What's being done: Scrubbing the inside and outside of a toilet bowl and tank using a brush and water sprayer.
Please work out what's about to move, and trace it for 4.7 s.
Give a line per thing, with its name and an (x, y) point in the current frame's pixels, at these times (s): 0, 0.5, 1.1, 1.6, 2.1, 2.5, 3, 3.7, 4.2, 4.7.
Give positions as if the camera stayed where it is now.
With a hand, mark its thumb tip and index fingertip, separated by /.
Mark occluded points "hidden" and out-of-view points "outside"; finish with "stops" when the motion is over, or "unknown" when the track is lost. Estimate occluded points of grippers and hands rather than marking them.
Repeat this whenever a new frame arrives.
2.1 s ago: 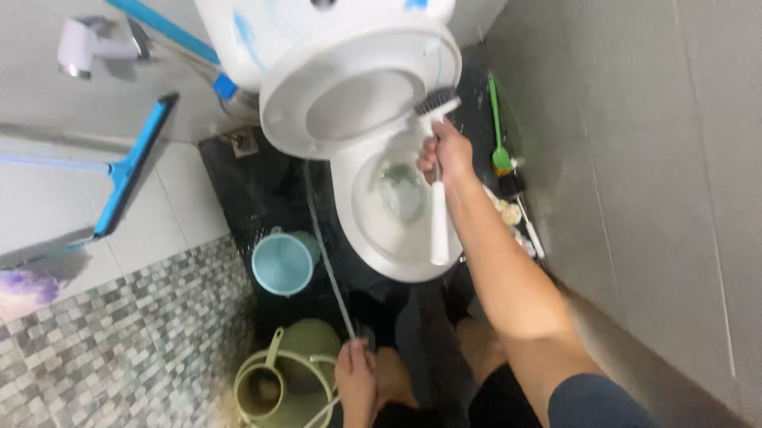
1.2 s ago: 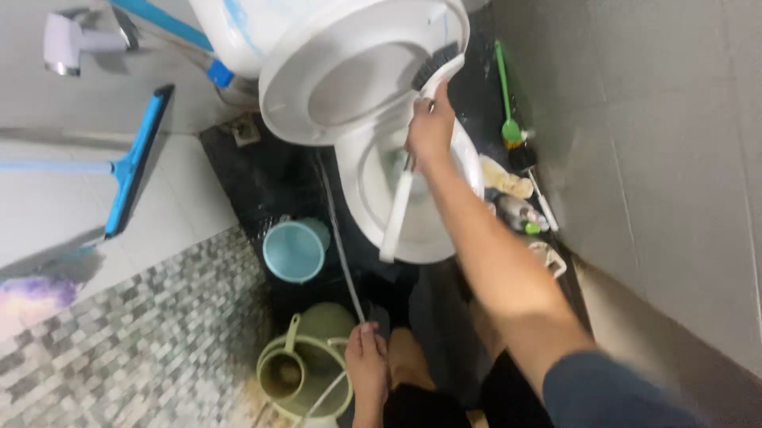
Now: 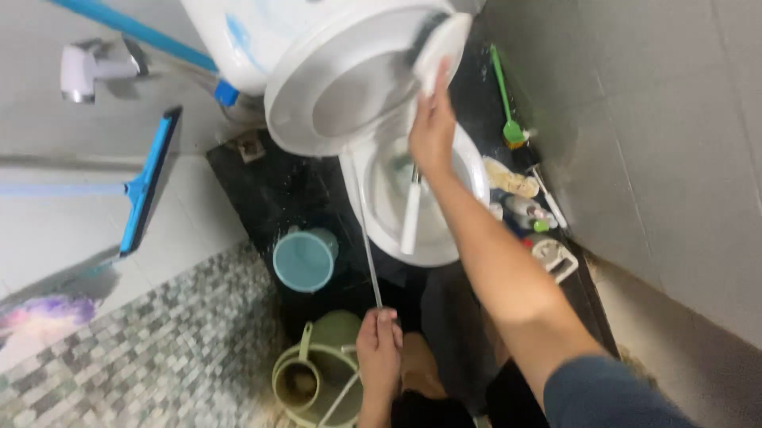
white long-handled toilet brush: (424, 137) (431, 137) (410, 160) (426, 143) (368, 127) (424, 138) (419, 121) (413, 127) (379, 131) (420, 150)
flexible metal water hose: (341, 397) (339, 395) (334, 389) (338, 387) (355, 338) (322, 387) (312, 396) (297, 400) outside outside
left hand: (383, 311)/(396, 318) (372, 306)/(387, 312) (371, 304)/(383, 307) (348, 304)/(364, 308) (338, 305)/(354, 307) (341, 305)/(356, 305) (338, 306)/(353, 307) (323, 312)/(338, 313) (293, 344)/(310, 342) (289, 410)/(311, 407)
right hand: (422, 97)/(445, 60) (434, 95)/(463, 64) (426, 109)/(417, 117) (436, 88)/(458, 66) (356, 108)/(343, 80) (439, 84)/(466, 65) (413, 86)/(412, 70) (407, 80)/(436, 34) (369, 94)/(384, 29) (399, 86)/(424, 11)

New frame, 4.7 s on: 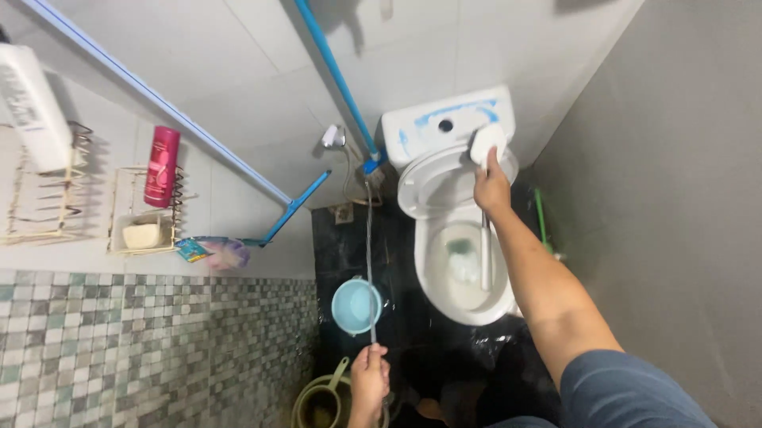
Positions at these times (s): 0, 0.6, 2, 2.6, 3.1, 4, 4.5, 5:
white long-handled toilet brush: (487, 200) (662, 350) (583, 364) (462, 209) (442, 236) (448, 222) (456, 219) (474, 225)
flexible metal water hose: (382, 398) outside outside (335, 405) (333, 369) (353, 363) (359, 360) (359, 356)
left hand: (374, 346)/(386, 352) (416, 364)/(426, 368) (399, 394)/(408, 402) (411, 327)/(424, 332) (406, 318)/(417, 323) (419, 311)/(429, 315) (433, 312)/(443, 319) (431, 314)/(441, 320)
right hand: (483, 169)/(499, 142) (632, 312)/(640, 282) (558, 316)/(552, 296) (447, 197)/(446, 172) (429, 231)/(413, 215) (437, 224)/(417, 214) (441, 223)/(420, 214) (456, 224)/(435, 213)

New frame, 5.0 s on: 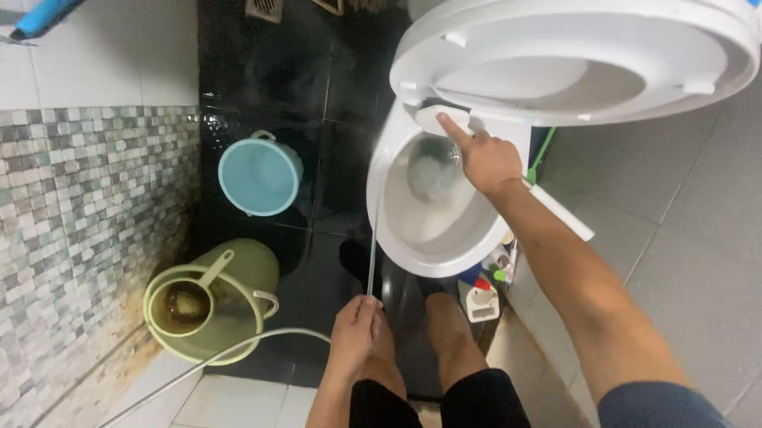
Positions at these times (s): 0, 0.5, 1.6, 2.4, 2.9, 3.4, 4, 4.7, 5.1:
white long-handled toilet brush: (500, 166) (588, 196) (546, 214) (577, 330) (628, 361) (643, 398) (643, 414) outside outside
flexible metal water hose: (226, 352) (253, 344) (272, 344) outside outside outside outside outside outside
left hand: (371, 297)/(384, 309) (372, 297)/(384, 308) (376, 293)/(388, 305) (396, 327)/(410, 334) (400, 422)/(414, 421) outside outside outside outside
right hand: (468, 149)/(443, 112) (545, 179)/(526, 140) (527, 188)/(544, 158) (563, 291)/(577, 266) (617, 332)/(643, 297) (639, 362)/(669, 324) (644, 372)/(672, 333) (645, 376)/(673, 337) (640, 370)/(671, 332)

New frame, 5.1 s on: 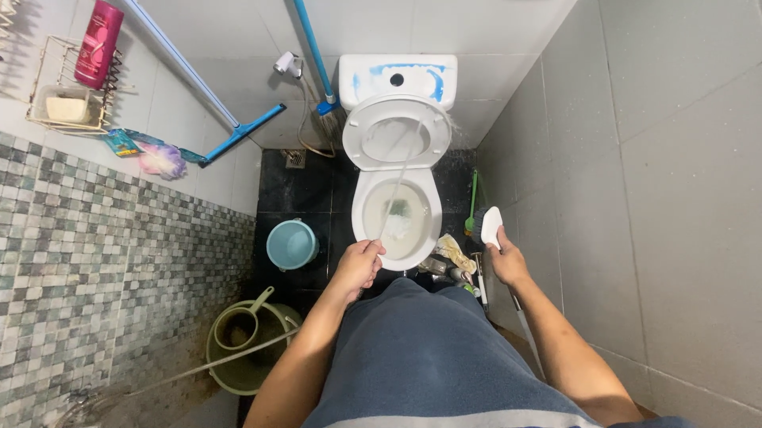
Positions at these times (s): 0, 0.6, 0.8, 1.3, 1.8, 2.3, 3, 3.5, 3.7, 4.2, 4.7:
white long-handled toilet brush: (512, 289) (510, 287) (510, 287) (508, 287) (506, 285) (505, 288) (506, 302) (444, 251) (403, 229) (394, 186) (401, 221)
flexible metal water hose: (226, 359) (225, 359) (226, 360) (230, 363) (224, 363) (223, 360) (234, 351) (251, 305) (260, 287) (265, 283) (273, 276)
left hand: (378, 242)/(384, 253) (381, 254)/(385, 266) (378, 258)/(382, 271) (365, 266)/(368, 278) (339, 266)/(345, 275) (357, 250)/(364, 261) (354, 271)/(359, 281) (350, 278)/(358, 285) (348, 274)/(357, 279) (342, 273)/(349, 278) (339, 265)/(347, 271)
right hand: (488, 243)/(501, 225) (485, 243)/(497, 224) (483, 242)/(495, 223) (480, 243)/(493, 223) (478, 242)/(490, 222) (478, 244)/(491, 224) (477, 255)/(489, 240) (426, 233)/(431, 225) (383, 220)/(381, 205) (378, 178)/(377, 165) (380, 219)/(367, 208)

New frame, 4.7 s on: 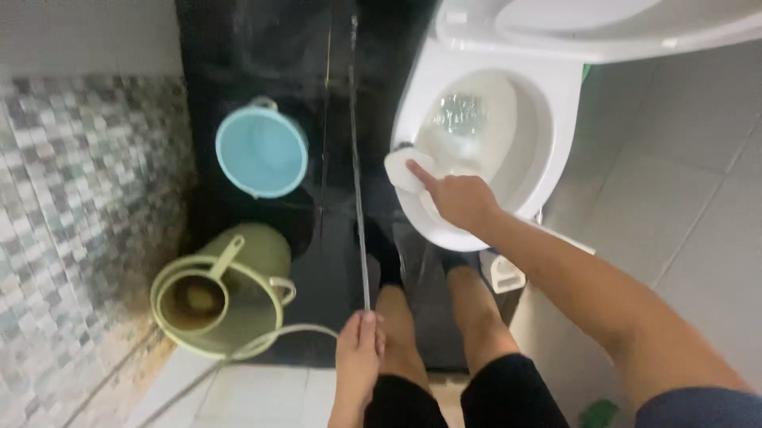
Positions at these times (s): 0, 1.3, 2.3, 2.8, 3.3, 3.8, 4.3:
white long-handled toilet brush: (482, 206) (452, 209) (447, 201) (450, 191) (455, 174) (483, 170) (510, 116)
flexible metal water hose: (238, 353) (274, 342) (276, 340) (277, 344) (279, 351) (278, 344) (250, 338)
left hand: (368, 311)/(382, 318) (380, 294)/(392, 304) (389, 303)/(400, 312) (389, 305)/(401, 315) (393, 304)/(405, 316) (395, 304)/(406, 313) (385, 312)/(397, 319)
right hand: (437, 191)/(410, 160) (462, 242)/(457, 203) (452, 235)/(450, 196) (451, 223)/(452, 188) (457, 200)/(456, 171) (488, 193)/(487, 166) (530, 130)/(517, 108)

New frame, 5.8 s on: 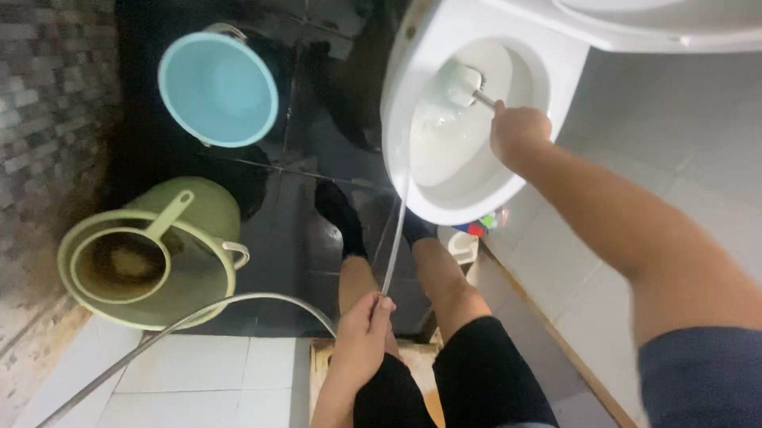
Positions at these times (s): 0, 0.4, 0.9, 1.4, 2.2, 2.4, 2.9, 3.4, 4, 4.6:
white long-handled toilet brush: (493, 105) (483, 101) (497, 92) (504, 92) (523, 105) (506, 163) (470, 111) (457, 119) (491, 223) (488, 288)
flexible metal water hose: (190, 319) (203, 316) (208, 292) (203, 303) (197, 314) (203, 320) (198, 349) (203, 355) (205, 415) outside
left hand: (384, 304)/(387, 311) (408, 298)/(406, 306) (419, 251)/(415, 260) (397, 271)/(395, 281) (397, 293)/(396, 302) (392, 302)/(393, 312) (382, 319)/(383, 331) (383, 328)/(384, 334) (376, 361)/(381, 372) (372, 419)/(374, 426)
right hand: (512, 133)/(506, 104) (504, 138)/(492, 97) (510, 117)/(510, 89) (527, 126)/(520, 89) (539, 131)/(537, 94) (516, 189)/(516, 186) (471, 107)/(462, 121) (474, 102)/(465, 111) (495, 236)/(498, 232) (486, 308)/(492, 299)

